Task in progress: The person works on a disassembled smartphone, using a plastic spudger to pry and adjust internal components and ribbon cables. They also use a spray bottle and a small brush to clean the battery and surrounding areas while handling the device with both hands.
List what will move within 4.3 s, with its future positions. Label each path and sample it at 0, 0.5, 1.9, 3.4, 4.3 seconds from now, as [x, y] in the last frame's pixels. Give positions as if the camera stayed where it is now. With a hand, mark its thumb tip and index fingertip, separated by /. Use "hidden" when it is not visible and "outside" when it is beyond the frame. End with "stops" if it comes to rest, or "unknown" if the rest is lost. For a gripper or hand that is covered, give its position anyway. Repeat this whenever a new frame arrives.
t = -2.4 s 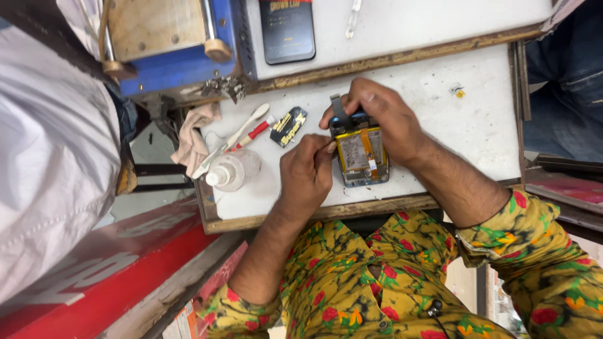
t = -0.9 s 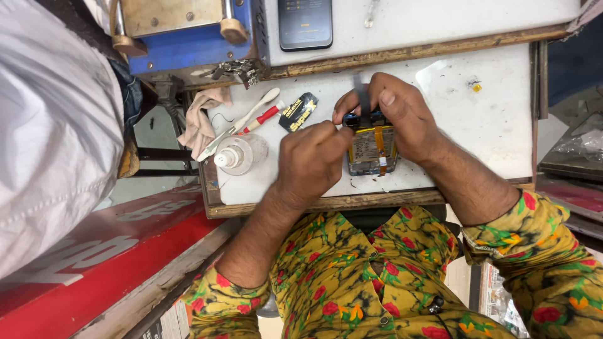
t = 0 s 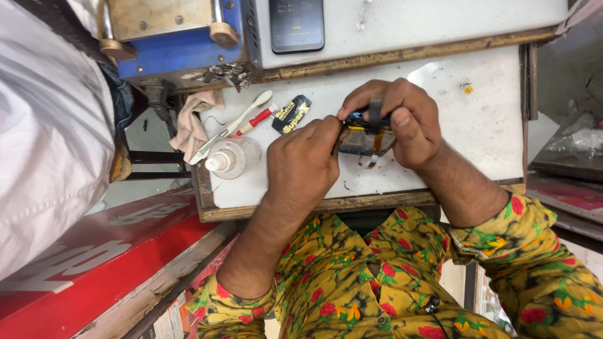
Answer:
thin black pry card: hidden [339, 136] [335, 150] [336, 140] [338, 146]
left hand: [337, 137]/[336, 129] [341, 135]/[334, 136] [342, 145]/[334, 144] [347, 131]/[339, 135] [336, 150]/[331, 148]
right hand: [400, 114]/[380, 116] [404, 97]/[384, 105] [400, 96]/[380, 105] [400, 89]/[385, 100] [399, 96]/[386, 107]

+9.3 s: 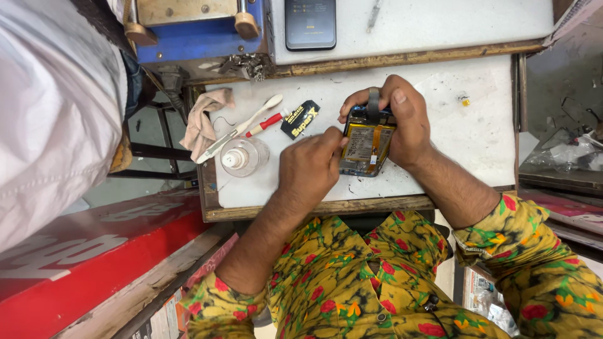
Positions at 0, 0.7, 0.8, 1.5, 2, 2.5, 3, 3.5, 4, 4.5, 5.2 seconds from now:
disassembled smartphone with yellow-edged battery: [367, 143] [371, 140] [371, 139] [376, 140] [375, 140] [378, 142] [373, 133] [369, 131] [370, 133] [368, 136] [370, 138]
thin black pry card: hidden hidden hidden hidden hidden [330, 160] [324, 144] [325, 134] [338, 130] [337, 128] [339, 143]
left hand: [343, 144]/[335, 145] [343, 131]/[336, 139] [344, 134]/[337, 142] [349, 144]/[337, 144] [331, 156]/[337, 146] [314, 168]/[320, 160] [327, 149]/[316, 140] [326, 140]/[319, 128] [333, 137]/[328, 126] [332, 134]/[332, 117] [338, 143]/[330, 144]
right hand: [400, 91]/[384, 107] [402, 94]/[384, 109] [401, 94]/[383, 109] [419, 99]/[393, 110] [414, 132]/[381, 131] [416, 127]/[381, 130] [421, 81]/[390, 102] [417, 65]/[384, 94] [416, 71]/[383, 100] [413, 80]/[382, 105] [416, 91]/[382, 108]

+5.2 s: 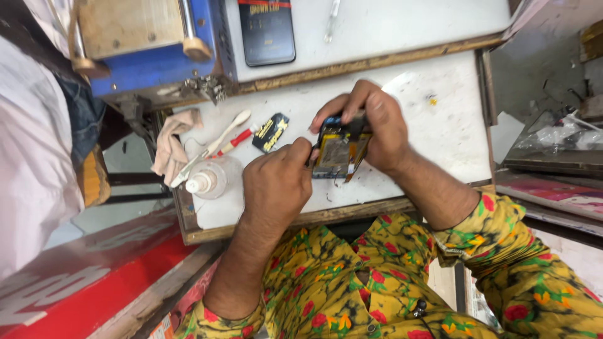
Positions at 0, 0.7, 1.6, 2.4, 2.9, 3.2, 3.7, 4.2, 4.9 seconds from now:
disassembled smartphone with yellow-edged battery: [340, 149] [345, 163] [339, 164] [344, 168] [343, 164] [351, 150] [357, 161] [344, 154] [343, 151]
thin black pry card: [313, 155] hidden hidden hidden hidden [322, 127] hidden hidden [309, 124]
clear spray bottle with white nozzle: [213, 178] [213, 178] [213, 178] [213, 178] [213, 178] [213, 178] [213, 178] [213, 178] [246, 202]
left hand: [313, 155]/[304, 157] [312, 153]/[302, 154] [319, 158]/[310, 167] [330, 155]/[315, 163] [327, 153]/[314, 151] [305, 164]/[285, 148] [357, 144]/[365, 131] [344, 112]/[335, 90] [236, 211]/[200, 165]
right hand: [379, 99]/[350, 117] [370, 104]/[346, 126] [367, 106]/[351, 125] [364, 113]/[350, 134] [364, 110]/[344, 128] [398, 77]/[367, 98] [370, 92]/[341, 107] [343, 125]/[324, 90] [355, 95]/[334, 83]

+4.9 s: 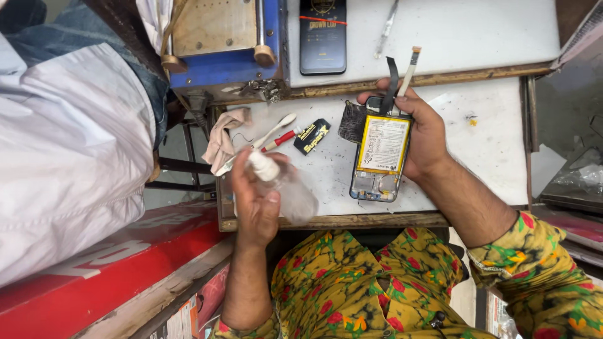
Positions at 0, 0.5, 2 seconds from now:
disassembled smartphone with yellow-edged battery: [382, 151] [388, 147] [387, 138]
thin black pry card: [352, 122] [359, 117] [362, 104]
clear spray bottle with white nozzle: [285, 188] [335, 154] [362, 59]
left hand: [277, 193]/[250, 149] [354, 166]/[347, 117] [360, 81]/[382, 27]
right hand: [400, 99]/[381, 87] [408, 89]/[386, 81] [407, 82]/[387, 73]

